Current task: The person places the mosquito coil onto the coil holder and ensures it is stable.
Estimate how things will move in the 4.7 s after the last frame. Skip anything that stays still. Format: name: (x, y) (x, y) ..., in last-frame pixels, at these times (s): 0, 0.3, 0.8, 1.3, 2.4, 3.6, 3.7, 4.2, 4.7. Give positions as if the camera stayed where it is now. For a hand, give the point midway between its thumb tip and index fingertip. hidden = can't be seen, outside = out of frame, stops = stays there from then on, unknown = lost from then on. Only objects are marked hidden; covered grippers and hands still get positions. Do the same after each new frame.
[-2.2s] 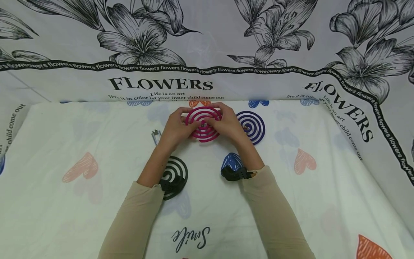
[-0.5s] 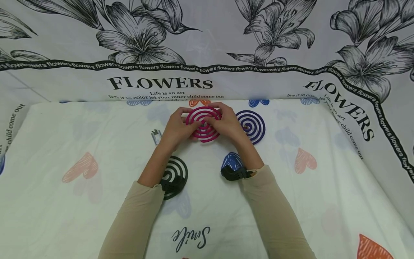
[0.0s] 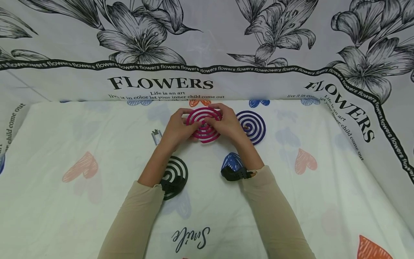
left hand: (192, 117) (192, 117) (192, 116) (191, 116) (190, 110) (170, 132) (167, 138) (150, 160) (151, 172)
right hand: (203, 112) (203, 112) (204, 114) (202, 112) (202, 107) (189, 129) (187, 132) (176, 148) (170, 161)

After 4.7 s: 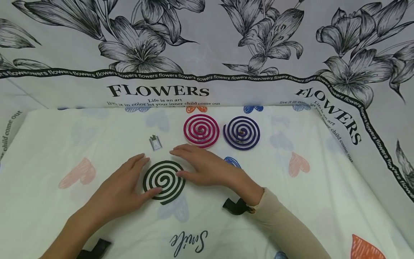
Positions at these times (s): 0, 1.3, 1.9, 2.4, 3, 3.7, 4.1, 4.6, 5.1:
left hand: (150, 176) (152, 188) (150, 188) (151, 188) (151, 187) (152, 188) (152, 188) (152, 187) (150, 181)
right hand: (168, 165) (169, 180) (169, 180) (169, 180) (169, 180) (169, 180) (168, 180) (168, 180) (166, 172)

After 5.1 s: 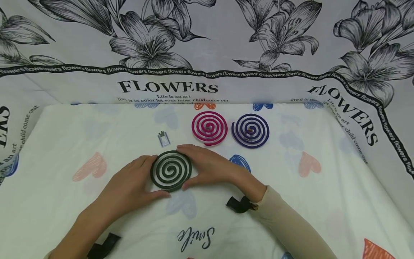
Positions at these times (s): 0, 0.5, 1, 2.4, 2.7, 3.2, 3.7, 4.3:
dark green mosquito coil: (171, 170) (167, 164) (162, 149) (157, 127) (155, 127) (155, 128) (155, 127) (160, 125)
left hand: (159, 177) (154, 170) (148, 156) (147, 131) (146, 131) (144, 132) (144, 132) (144, 123)
right hand: (174, 169) (171, 162) (166, 148) (160, 126) (159, 125) (157, 126) (158, 124) (163, 117)

